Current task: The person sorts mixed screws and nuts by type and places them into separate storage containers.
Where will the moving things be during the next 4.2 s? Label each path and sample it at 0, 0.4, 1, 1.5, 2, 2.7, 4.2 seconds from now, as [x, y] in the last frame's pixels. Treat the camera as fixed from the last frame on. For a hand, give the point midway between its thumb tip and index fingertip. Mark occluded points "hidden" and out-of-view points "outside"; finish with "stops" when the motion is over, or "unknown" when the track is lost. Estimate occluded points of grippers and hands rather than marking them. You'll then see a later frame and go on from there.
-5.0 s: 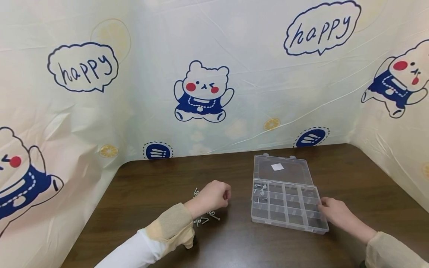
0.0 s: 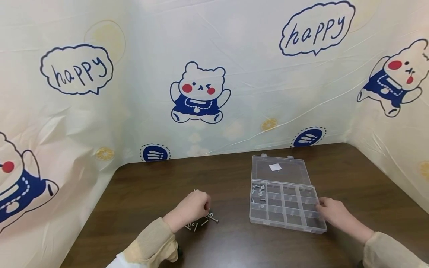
small silver screw: [207, 211] [222, 198] [248, 190] [258, 186] hidden hidden hidden
left hand: [199, 211] [217, 200] [241, 191] [249, 189] [235, 189] [215, 193] [195, 203]

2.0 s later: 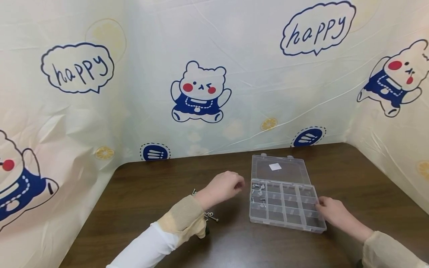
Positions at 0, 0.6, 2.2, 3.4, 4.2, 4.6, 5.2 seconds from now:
medium silver screw: hidden hidden [204, 201] [249, 185] [260, 196] hidden hidden
left hand: [235, 188] [216, 193] [195, 202] [236, 193] [246, 204] [233, 208] [209, 218]

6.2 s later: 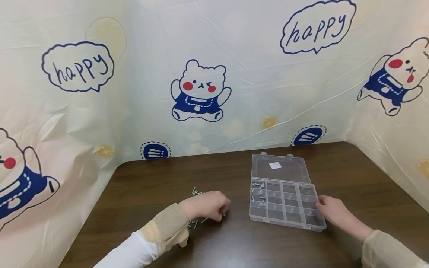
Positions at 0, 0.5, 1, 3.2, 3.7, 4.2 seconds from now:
long silver bolt: [223, 214] [239, 205] [256, 197] hidden hidden hidden
left hand: [214, 215] [230, 207] [247, 200] [193, 183] [189, 188] [189, 189]

